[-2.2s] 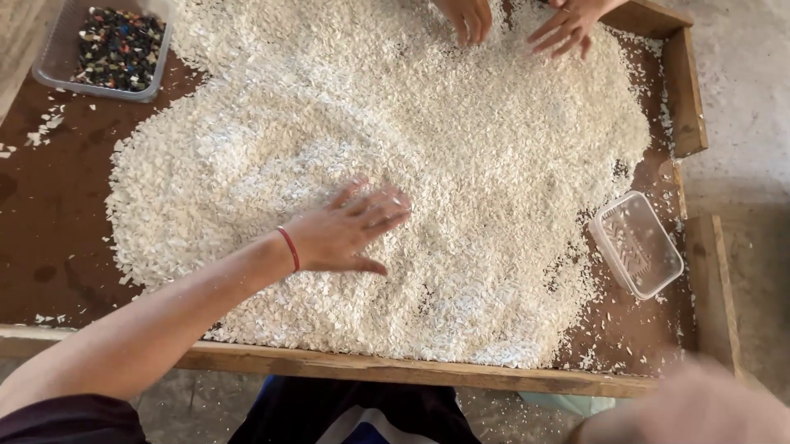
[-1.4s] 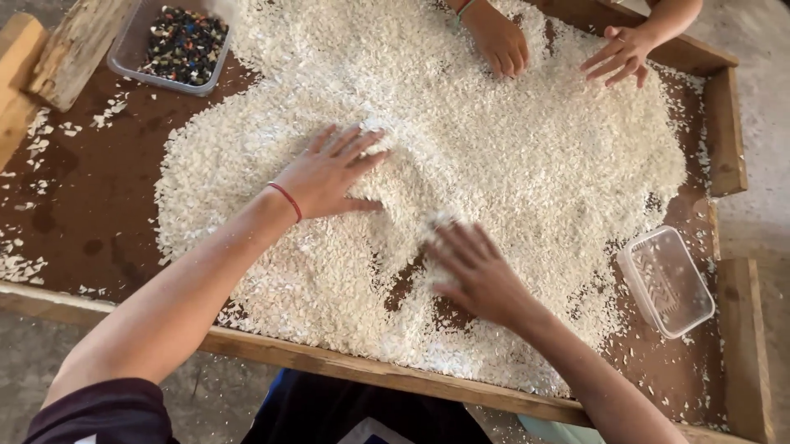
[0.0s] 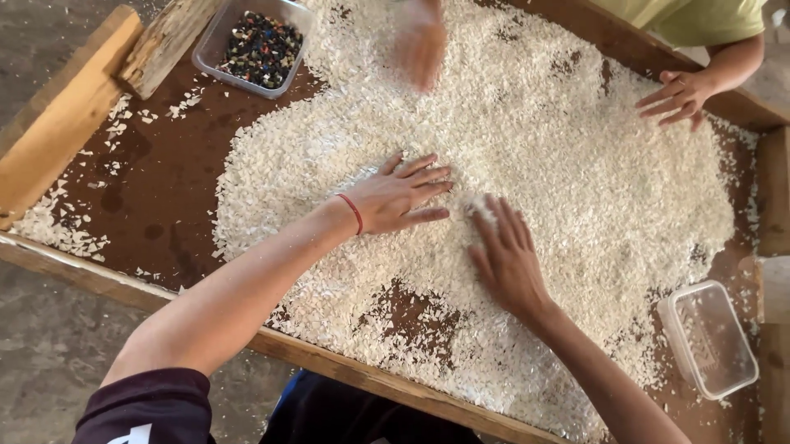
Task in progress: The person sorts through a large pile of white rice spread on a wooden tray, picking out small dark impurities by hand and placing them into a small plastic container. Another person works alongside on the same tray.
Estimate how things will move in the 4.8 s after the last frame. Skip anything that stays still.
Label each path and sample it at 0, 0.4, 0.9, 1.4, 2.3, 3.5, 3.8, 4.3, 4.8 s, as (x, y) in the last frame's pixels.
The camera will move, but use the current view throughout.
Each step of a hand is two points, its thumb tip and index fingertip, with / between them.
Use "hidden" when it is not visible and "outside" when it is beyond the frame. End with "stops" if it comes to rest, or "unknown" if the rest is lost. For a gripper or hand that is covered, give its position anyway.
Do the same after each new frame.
pile of white rice: (481, 203) (469, 200) (465, 199) (468, 196) (525, 214) (505, 203) (514, 199) (506, 208) (513, 209)
left hand: (453, 218)/(455, 185) (451, 204)/(452, 187) (453, 222)/(456, 189) (465, 355)/(495, 298) (460, 222)/(465, 175) (487, 256)/(490, 204) (464, 239)/(479, 208) (455, 231)/(469, 212) (488, 379)/(535, 327)
right hand: (467, 246)/(468, 207) (411, 280)/(399, 244) (478, 271)/(469, 230) (549, 271)/(575, 236) (575, 292)/(572, 244) (518, 317)/(539, 275) (518, 384)/(479, 357) (562, 396)/(584, 414) (571, 323)/(606, 340)

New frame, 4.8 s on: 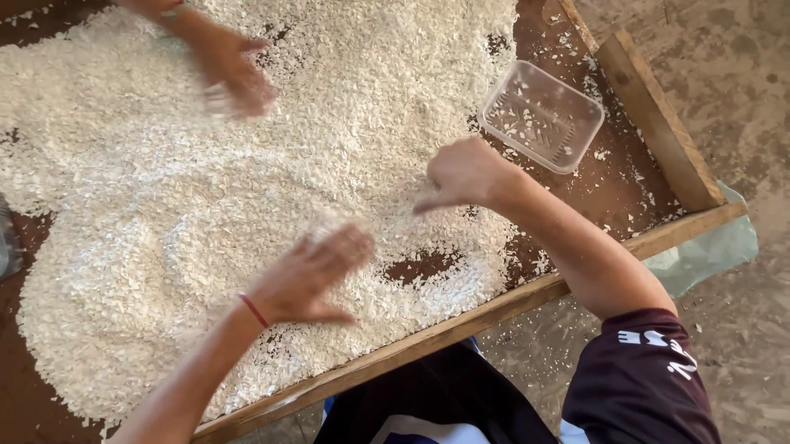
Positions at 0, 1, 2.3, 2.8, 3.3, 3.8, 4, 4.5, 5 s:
pile of white rice: (265, 179) (272, 187) (230, 191) (278, 172) (274, 193) (305, 169) (317, 163) (292, 177) (284, 183)
left hand: (361, 325)/(375, 249) (294, 223)/(268, 179) (269, 271)/(259, 216) (104, 281)/(63, 257) (204, 306)/(174, 258) (163, 345)/(107, 305) (61, 389)/outside (178, 305)/(110, 299) (243, 361)/(223, 289)
right hand: (408, 215)/(455, 198) (376, 174)/(371, 163) (371, 197)/(354, 170) (335, 252)/(328, 197) (349, 343)/(305, 320) (366, 334)/(318, 311) (365, 327)/(320, 302) stops

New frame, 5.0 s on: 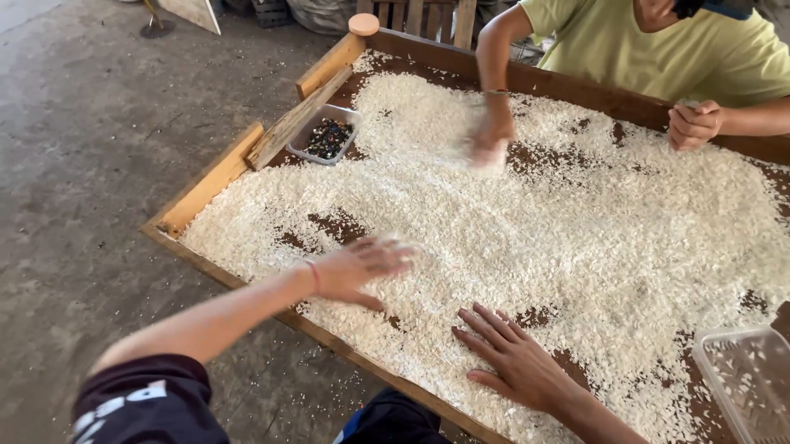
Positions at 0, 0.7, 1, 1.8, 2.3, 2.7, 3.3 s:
pile of white rice: (518, 241) (512, 243) (506, 233) (499, 234) (492, 229) (487, 228) (451, 224)
left hand: (390, 312)/(416, 263) (368, 276)/(364, 228) (446, 333)/(479, 290) (389, 237)/(382, 201) (432, 247)/(436, 243) (447, 250)/(450, 242) (444, 222)/(441, 221)
right hand: (468, 375)/(454, 328) (465, 371)/(451, 324) (457, 394)/(433, 358) (457, 385)/(437, 352) (465, 386)/(447, 347) (465, 386)/(447, 349) (480, 341)/(476, 312)

